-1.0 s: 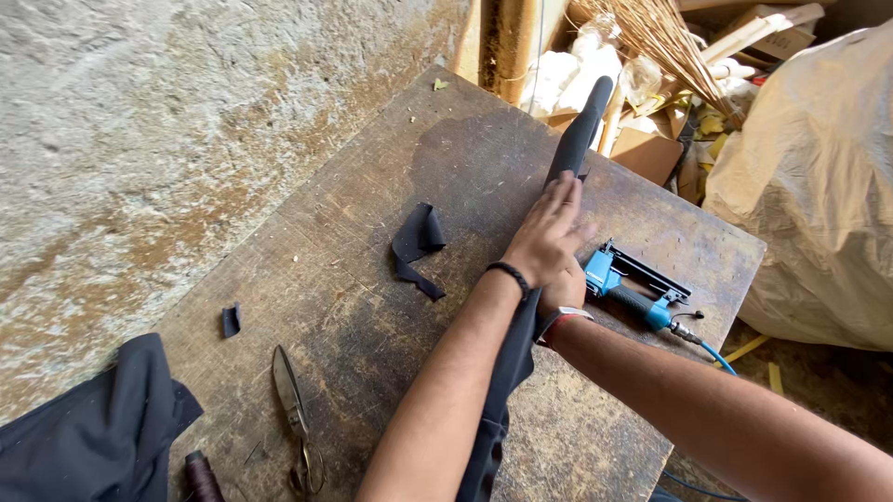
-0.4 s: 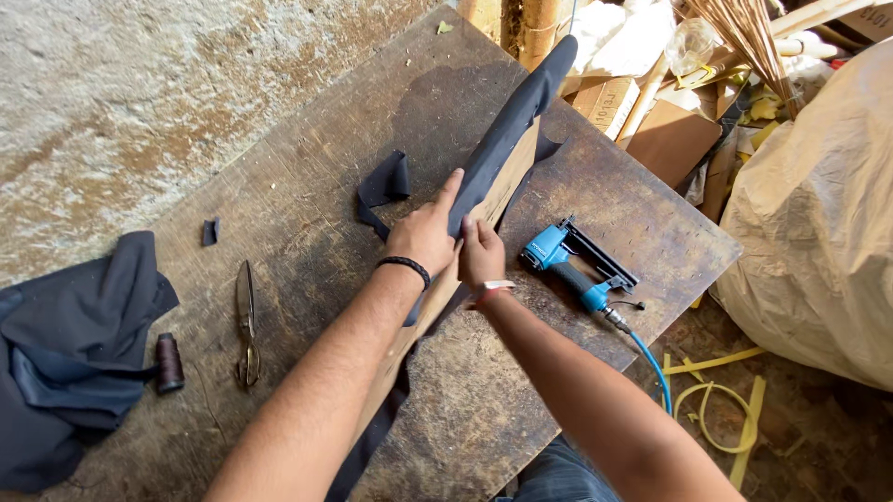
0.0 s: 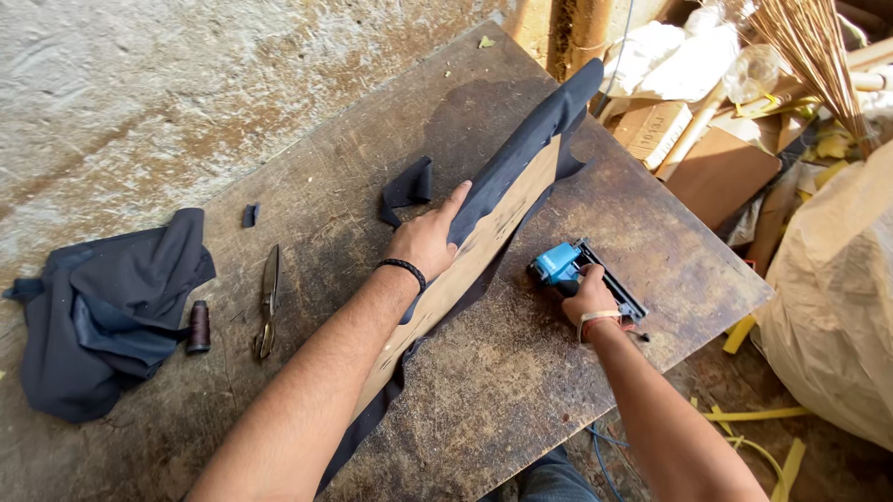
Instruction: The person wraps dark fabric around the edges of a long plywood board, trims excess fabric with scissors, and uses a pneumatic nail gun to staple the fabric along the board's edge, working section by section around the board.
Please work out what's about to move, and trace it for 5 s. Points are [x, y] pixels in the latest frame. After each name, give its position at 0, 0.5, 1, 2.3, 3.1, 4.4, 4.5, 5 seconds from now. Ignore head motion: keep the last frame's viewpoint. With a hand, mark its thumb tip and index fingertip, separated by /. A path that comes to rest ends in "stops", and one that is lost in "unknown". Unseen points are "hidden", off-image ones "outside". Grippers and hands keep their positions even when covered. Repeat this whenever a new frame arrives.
long plywood board wrapped in dark fabric: [423, 296] [416, 291] [401, 307] [454, 357] [401, 336] [383, 339] [384, 340] [379, 348]
blue pneumatic staple gun: [579, 276] [524, 240] [491, 264] [531, 330] [555, 304] [422, 325] [418, 329] [416, 351]
left hand: [451, 248]/[463, 180] [446, 241]/[441, 181] [438, 259]/[438, 179] [486, 276]/[485, 215] [402, 286]/[405, 217] [404, 256]/[404, 218] stops
right hand: [563, 296]/[589, 270] [506, 255]/[504, 244] [486, 286]/[492, 280] [484, 272]/[472, 275] [540, 337]/[561, 293] [429, 342]/[437, 323] [429, 347]/[441, 343] [420, 372]/[431, 362]

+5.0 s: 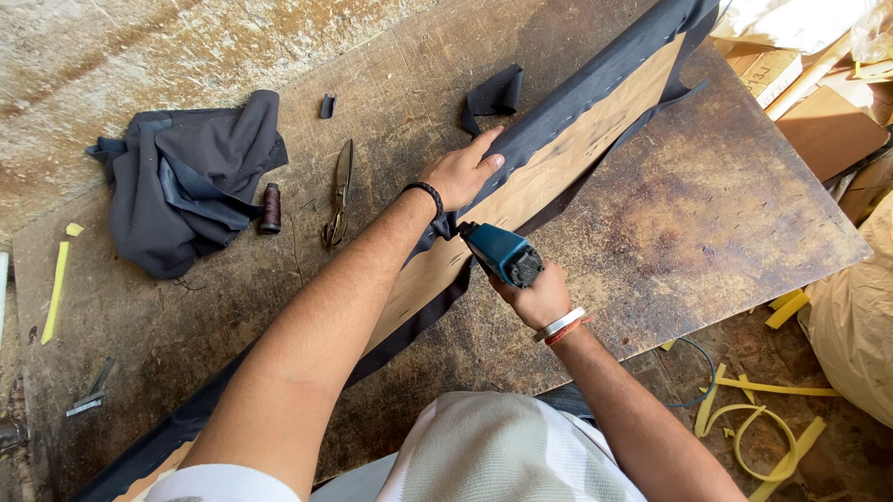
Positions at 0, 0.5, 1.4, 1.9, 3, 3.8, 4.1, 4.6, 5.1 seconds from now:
long plywood board wrapped in dark fabric: [430, 265] [437, 264] [193, 419] [66, 488] stops
blue pneumatic staple gun: [501, 257] [514, 252] [189, 302] [197, 309] [286, 278] [374, 343] [299, 317] [284, 279] [300, 324]
strip of metal staples: [103, 375] [103, 375] [103, 375] [103, 375] [103, 375] [161, 331] [172, 308] [178, 305] [205, 293]
left hand: [500, 159]/[499, 129] [500, 163]/[493, 138] [190, 322]/[238, 303] [258, 321]/[245, 286] [123, 386]/[122, 378] [168, 342]/[160, 339] [175, 311]/[173, 316] [187, 332]/[177, 318] [208, 305]/[206, 297]
right hand: [493, 282]/[503, 275] [505, 276]/[506, 260] [240, 276]/[226, 276] [246, 277]/[239, 273] [341, 234]/[331, 235] [407, 335]/[402, 317] [344, 302]/[343, 273] [326, 268]/[323, 255] [327, 318]/[331, 300]

